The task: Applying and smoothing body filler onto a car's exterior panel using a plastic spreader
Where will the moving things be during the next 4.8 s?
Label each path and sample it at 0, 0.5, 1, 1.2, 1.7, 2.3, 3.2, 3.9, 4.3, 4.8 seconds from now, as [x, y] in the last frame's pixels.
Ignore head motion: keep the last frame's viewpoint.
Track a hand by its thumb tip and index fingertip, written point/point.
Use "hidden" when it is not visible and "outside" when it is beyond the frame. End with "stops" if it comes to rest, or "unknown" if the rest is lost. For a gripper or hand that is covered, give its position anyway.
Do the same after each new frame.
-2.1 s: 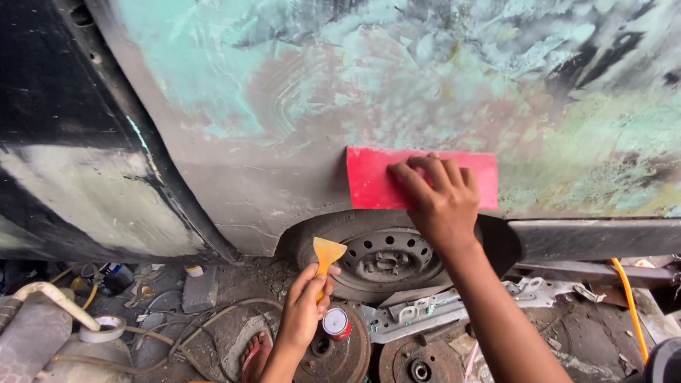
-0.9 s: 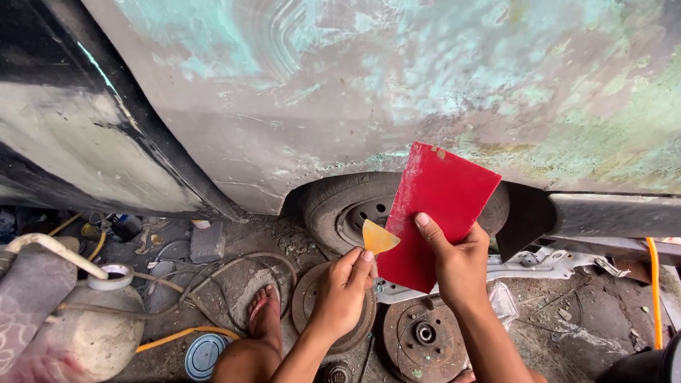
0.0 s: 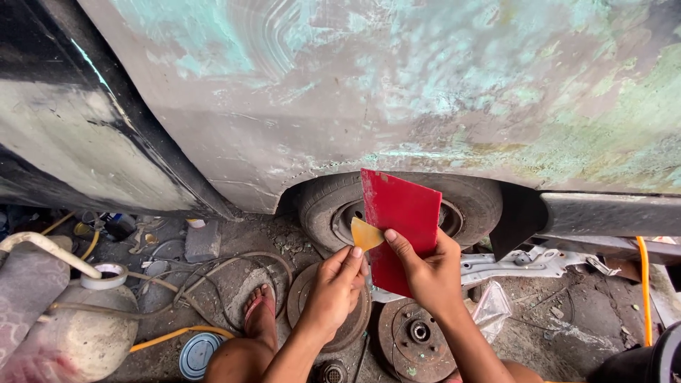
red rectangular plastic spreader: [402, 230] [394, 229] [386, 240] [385, 243] [406, 245] [465, 258] [430, 264] [381, 295] [414, 240] [396, 252]
small yellow putty scraper: [363, 239] [361, 238] [346, 232] [342, 232] [306, 224] [440, 311] [424, 293] [364, 249] [320, 222] [371, 239]
left hand: [358, 249]/[363, 274] [355, 248]/[363, 270] [340, 241]/[352, 263] [336, 242]/[348, 263] [302, 231]/[319, 254] [430, 310]/[415, 342] [412, 295]/[402, 330] [347, 258]/[350, 292] [305, 237]/[333, 252] [353, 248]/[356, 257]
right hand: [390, 234]/[396, 242] [385, 238]/[388, 242] [377, 248]/[381, 252] [375, 254]/[379, 259] [398, 250]/[402, 224] [462, 235]/[428, 235] [430, 243]/[402, 261] [373, 255]/[348, 245] [416, 218]/[415, 230] [401, 238]/[397, 230]

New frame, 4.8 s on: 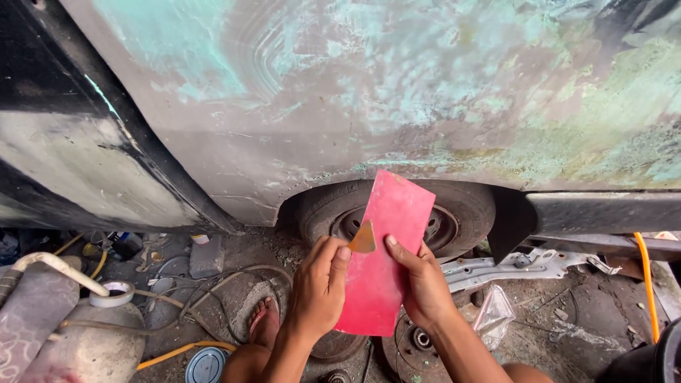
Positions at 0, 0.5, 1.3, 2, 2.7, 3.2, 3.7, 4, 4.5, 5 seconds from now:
red rectangular plastic spreader: [385, 253] [392, 257] [382, 269] [379, 173] [398, 52] [413, 133] outside [469, 26] [421, 192] [396, 235]
small yellow putty scraper: [360, 242] [365, 245] [343, 234] [326, 225] [328, 229] [342, 232] [344, 234] [343, 230] [332, 230] [338, 241]
left hand: [343, 250]/[347, 259] [351, 257]/[352, 262] [345, 267]/[345, 265] [324, 244]/[325, 250] [324, 246]/[324, 257] [336, 250]/[337, 259] [337, 252]/[338, 261] [337, 248]/[338, 259] [328, 248]/[328, 255] [332, 247]/[347, 255]
right hand: [389, 239]/[386, 232] [400, 234]/[394, 229] [385, 251]/[380, 244] [404, 193]/[377, 160] [387, 24]/[351, 14] [402, 133]/[359, 111] outside [455, 8]/outside [419, 202]/[379, 174] [384, 228]/[390, 220]

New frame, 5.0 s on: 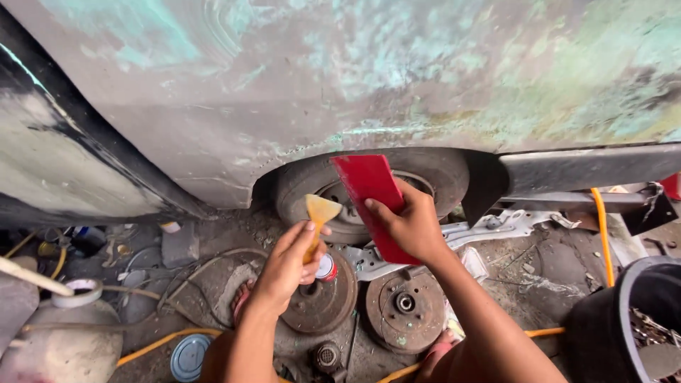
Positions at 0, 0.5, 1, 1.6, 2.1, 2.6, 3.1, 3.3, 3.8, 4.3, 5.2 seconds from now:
red rectangular plastic spreader: [377, 206] [412, 217] [404, 219] [374, 239] [370, 248] [399, 235] [406, 256] [407, 253] [439, 234] [442, 239] [423, 240]
small yellow putty scraper: [318, 217] [362, 235] [366, 232] [346, 223] [334, 218] [337, 206] [366, 216] [366, 219] [432, 280] [439, 282] [423, 276]
left hand: [313, 223]/[328, 230] [354, 240]/[355, 262] [358, 240]/[362, 265] [339, 233]/[350, 256] [324, 226]/[336, 249] [322, 214]/[337, 228] [357, 233]/[358, 236] [353, 236]/[359, 229] [427, 293]/[414, 279] [435, 297]/[423, 272] [421, 291]/[406, 271]
right hand: [365, 200]/[370, 192] [411, 194]/[416, 198] [404, 202]/[407, 206] [368, 222]/[375, 228] [359, 234]/[367, 239] [402, 203]/[397, 222] [388, 237]/[365, 236] [396, 234]/[370, 234] [422, 209]/[405, 211] [425, 211]/[406, 223] [408, 215]/[393, 229]

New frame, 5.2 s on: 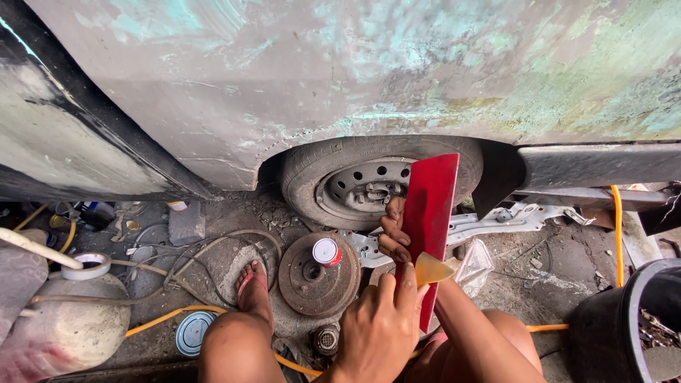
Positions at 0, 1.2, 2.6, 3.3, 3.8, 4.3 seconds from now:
red rectangular plastic spreader: [429, 234] [427, 240] [399, 260] [409, 249] [410, 258] [416, 256]
small yellow putty scraper: [427, 272] [359, 213] [339, 209] [335, 209] [334, 211] [335, 202]
left hand: [424, 288]/[409, 266] [347, 221]/[356, 248] [328, 216]/[332, 249] [324, 215]/[325, 249] [324, 214]/[325, 242] [325, 210]/[327, 238]
right hand: [414, 207]/[397, 221] [393, 225]/[390, 236] [367, 248]/[369, 258] [375, 246]/[365, 275] [379, 249]/[377, 264] [370, 254]/[376, 270]

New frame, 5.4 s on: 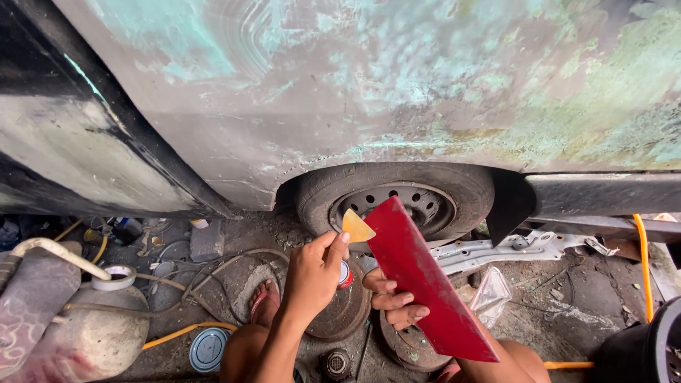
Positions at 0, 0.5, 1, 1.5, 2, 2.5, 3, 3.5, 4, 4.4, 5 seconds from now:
red rectangular plastic spreader: [428, 281] [422, 287] [424, 282] [423, 284] [421, 284] [432, 281] [428, 281] [434, 274] [427, 276] [427, 278] [406, 262]
small yellow putty scraper: [354, 229] [356, 229] [354, 227] [352, 227] [353, 227] [358, 228] [358, 227] [354, 229] [359, 228] [359, 227] [337, 221]
left hand: [345, 235]/[347, 260] [346, 234]/[347, 260] [345, 233]/[346, 258] [343, 232]/[345, 258] [343, 232]/[344, 259] [345, 233]/[350, 264] [347, 232]/[352, 261] [345, 234]/[350, 262] [349, 235]/[351, 265] [347, 234]/[349, 264] [326, 238]/[339, 250]
right hand: [390, 269]/[399, 287] [385, 258]/[396, 288] [384, 276]/[396, 287] [385, 276]/[393, 287] [385, 278]/[395, 286] [393, 263]/[399, 278] [396, 266]/[400, 275] [396, 267]/[401, 277] [394, 268]/[401, 276] [391, 273]/[398, 281] [403, 231]/[401, 238]

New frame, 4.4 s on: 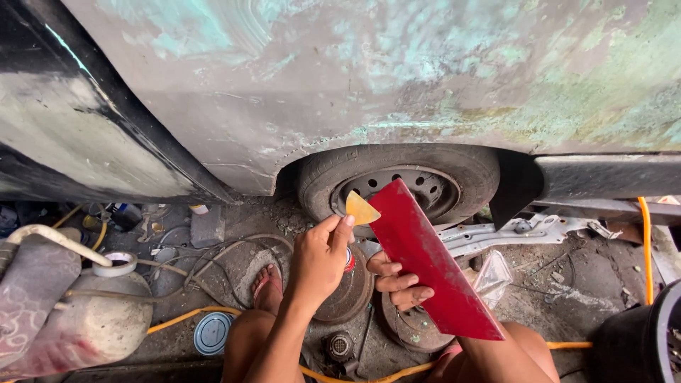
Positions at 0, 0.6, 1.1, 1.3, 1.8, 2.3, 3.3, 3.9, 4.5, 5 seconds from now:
red rectangular plastic spreader: [430, 262] [407, 247] [383, 254] [379, 259] [408, 256] [435, 233] hidden outside [477, 71] outside
small yellow putty scraper: [359, 212] [336, 206] [349, 219] [362, 220] [384, 230] [393, 265] [362, 220] [371, 220] [362, 217] [362, 214]
left hand: [347, 219]/[350, 249] [325, 223]/[339, 235] [329, 218]/[354, 234] [345, 224]/[360, 245] [371, 232]/[378, 251] [385, 258]/[383, 258] [362, 227]/[351, 235] [366, 228]/[359, 242] [358, 227]/[347, 241] [352, 220]/[357, 243]
right hand: [392, 258]/[399, 265] [404, 215]/[402, 222] [399, 223]/[378, 231] [395, 227]/[373, 236] [406, 224]/[386, 236] [439, 203]/[426, 224] unknown

